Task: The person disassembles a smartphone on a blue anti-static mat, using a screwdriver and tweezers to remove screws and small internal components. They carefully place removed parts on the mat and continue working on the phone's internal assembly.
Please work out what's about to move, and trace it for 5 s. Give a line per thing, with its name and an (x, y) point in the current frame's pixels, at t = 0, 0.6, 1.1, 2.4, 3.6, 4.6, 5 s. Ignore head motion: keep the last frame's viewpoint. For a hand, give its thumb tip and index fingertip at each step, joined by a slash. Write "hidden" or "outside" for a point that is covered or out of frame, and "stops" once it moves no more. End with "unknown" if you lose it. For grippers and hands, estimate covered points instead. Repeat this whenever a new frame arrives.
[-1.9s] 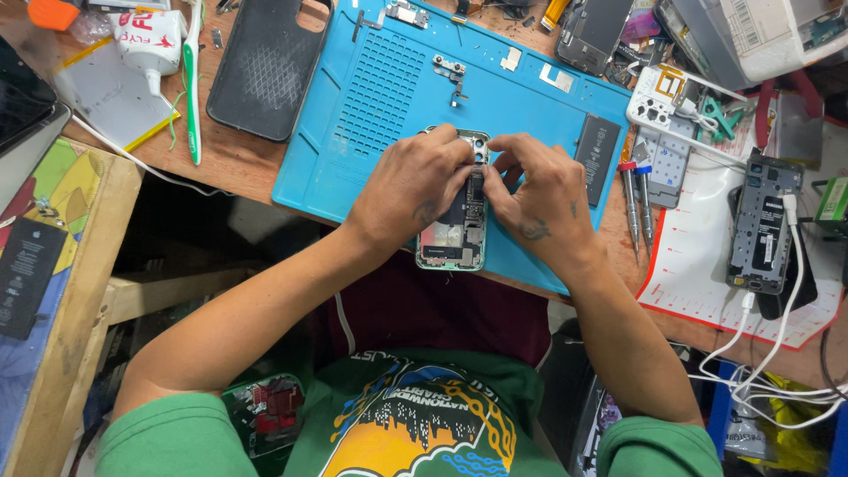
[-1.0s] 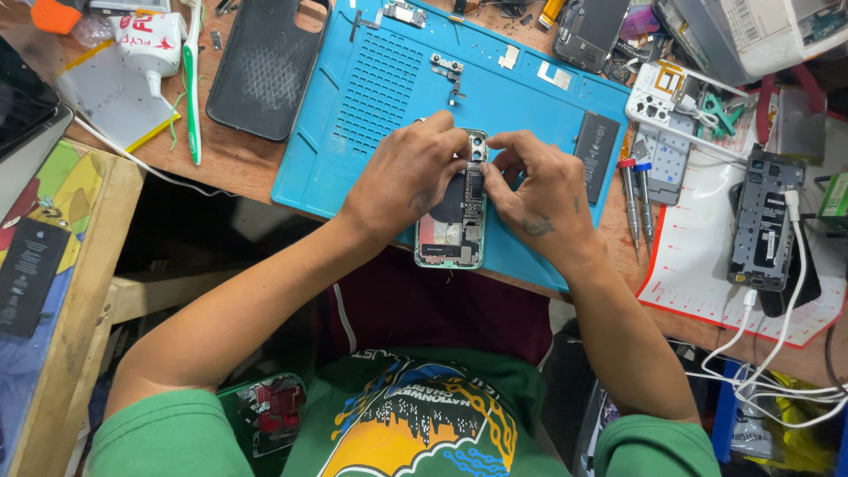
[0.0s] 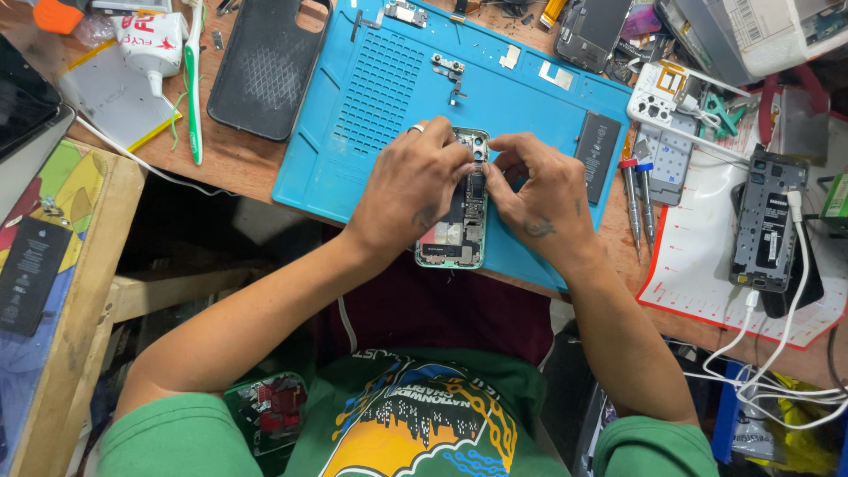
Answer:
metal tweezers: hidden hidden hidden (566, 224) (618, 203) (581, 247) (571, 257)
left hand: (473, 170)/(461, 167) (455, 172)/(464, 157) (456, 174)/(461, 153) (474, 233)/(466, 200) (497, 265)/(468, 193) (473, 251)/(437, 186) (478, 256)/(454, 198)
right hand: (486, 166)/(492, 145) (487, 167)/(493, 145) (486, 164)/(494, 144) (651, 182)/(662, 170) (618, 219)/(630, 210) (533, 242)/(535, 226) (531, 252)/(537, 234)

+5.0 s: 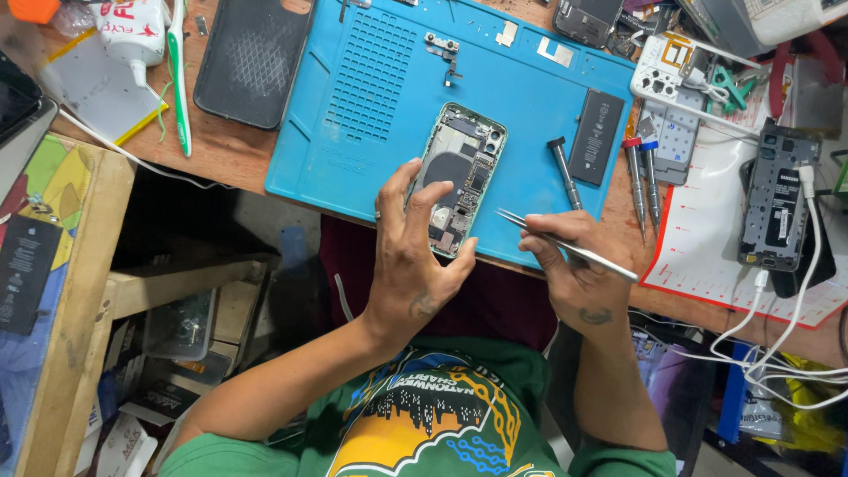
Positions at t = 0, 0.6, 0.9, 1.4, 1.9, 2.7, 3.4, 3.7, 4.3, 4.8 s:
metal tweezers: (567, 245) (572, 229) (566, 228) (591, 212) (545, 191) stops
red-capped precision screwdriver: (637, 189) (637, 189) (637, 189) (637, 189) (637, 189) (637, 189) (637, 189) (639, 186) (577, 216) (528, 212)
left hand: (473, 244)/(446, 183) (470, 221)/(472, 206) (468, 222)/(471, 212) (474, 271)/(467, 222) (477, 270)/(474, 223) (479, 270)/(473, 226) (481, 269)/(470, 225) stops
right hand: (528, 239)/(534, 220) (534, 232)/(534, 221) (528, 233)/(534, 218) (544, 219)/(553, 185) (548, 222)/(558, 195) (506, 217)/(502, 204) (667, 179)/(673, 167) (637, 193)/(651, 181) (552, 220)/(581, 202) (518, 224)/(555, 190)

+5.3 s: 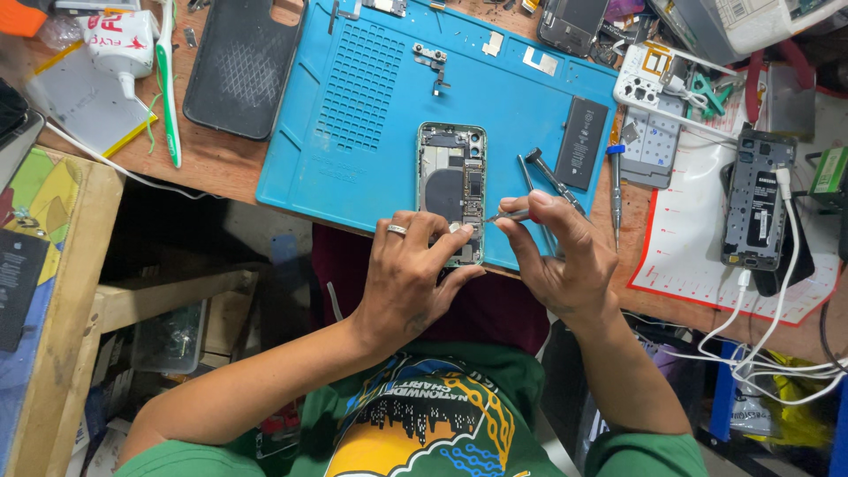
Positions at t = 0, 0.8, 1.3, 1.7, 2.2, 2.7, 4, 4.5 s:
right hand: (500, 225)/(539, 194) (497, 238)/(532, 209) (506, 232)/(539, 204) (514, 231)/(548, 202) (514, 228)/(559, 188) (513, 226)/(555, 185) (501, 232)/(534, 196) (507, 225)/(544, 184)

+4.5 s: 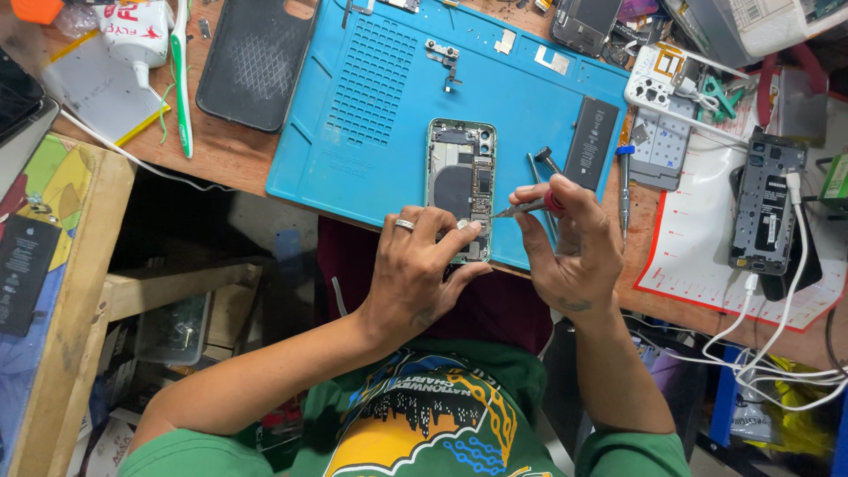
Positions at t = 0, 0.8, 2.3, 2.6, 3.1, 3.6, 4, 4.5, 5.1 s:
red-capped precision screwdriver: (526, 208) (600, 196) (652, 206) (656, 206) (655, 206) (634, 199) (619, 211) stops
left hand: (484, 271)/(476, 228) (504, 229)/(496, 203) (592, 72)/(592, 74) (597, 70)/(592, 73) (579, 80)/(590, 75) (556, 114)/(551, 118) (464, 186)/(464, 170) (458, 174)/(478, 157) (465, 163)/(471, 156)
right hand: (518, 222)/(557, 181) (593, 203)/(681, 170) (646, 211)/(720, 192) (647, 211)/(724, 192) (646, 211)/(725, 193) (620, 208)/(655, 175) (609, 211)/(621, 187) (604, 209)/(617, 187) (603, 210)/(613, 185)

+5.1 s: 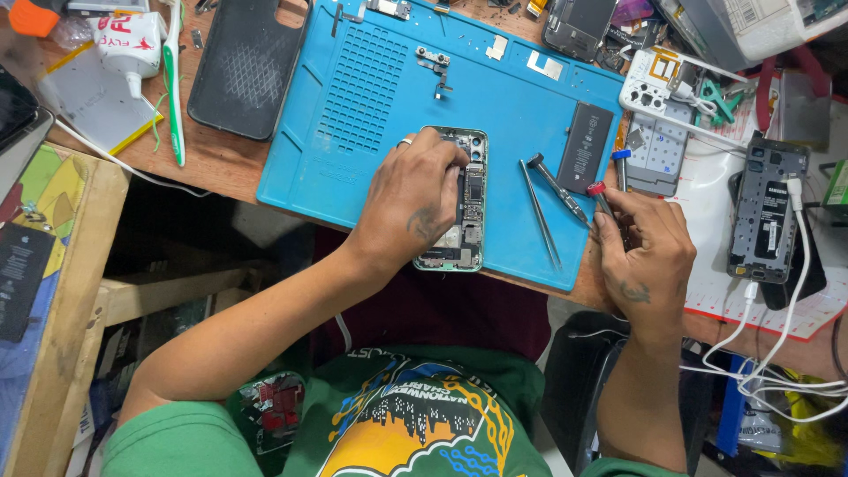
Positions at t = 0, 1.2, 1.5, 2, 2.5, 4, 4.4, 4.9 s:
left hand: (455, 170)/(462, 162) (470, 167)/(465, 158) (472, 168)/(466, 165) (473, 164)/(466, 164) (469, 170)/(466, 159) (484, 164)/(482, 162) (493, 165)/(496, 166) (498, 159)/(490, 161)

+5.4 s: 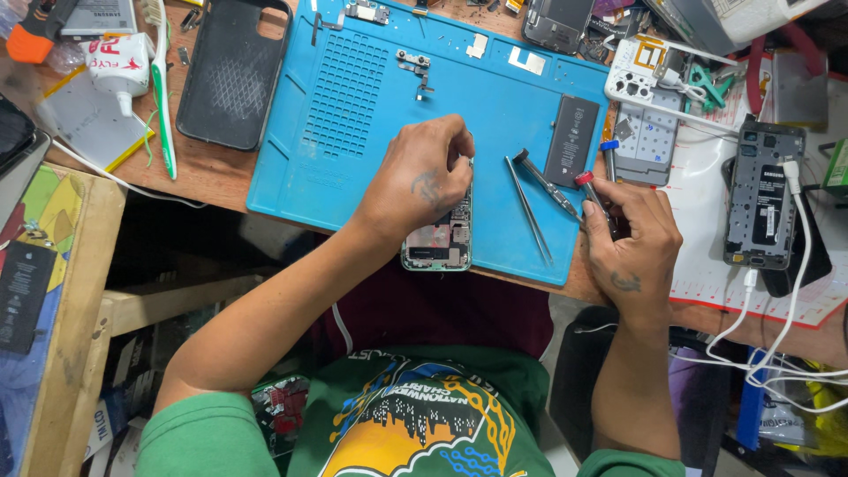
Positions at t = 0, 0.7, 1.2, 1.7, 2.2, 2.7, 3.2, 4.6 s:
left hand: (461, 158)/(464, 156) (456, 150)/(456, 146) (463, 165)/(463, 155) (463, 168)/(464, 158) (457, 167)/(450, 160) (453, 172)/(451, 162) stops
right hand: (588, 205)/(598, 179) (589, 205)/(599, 179) (591, 203)/(600, 180) (590, 204)/(599, 179) (569, 198)/(581, 177) (483, 178)/(479, 138) (469, 175)/(469, 132) (484, 169)/(483, 133)

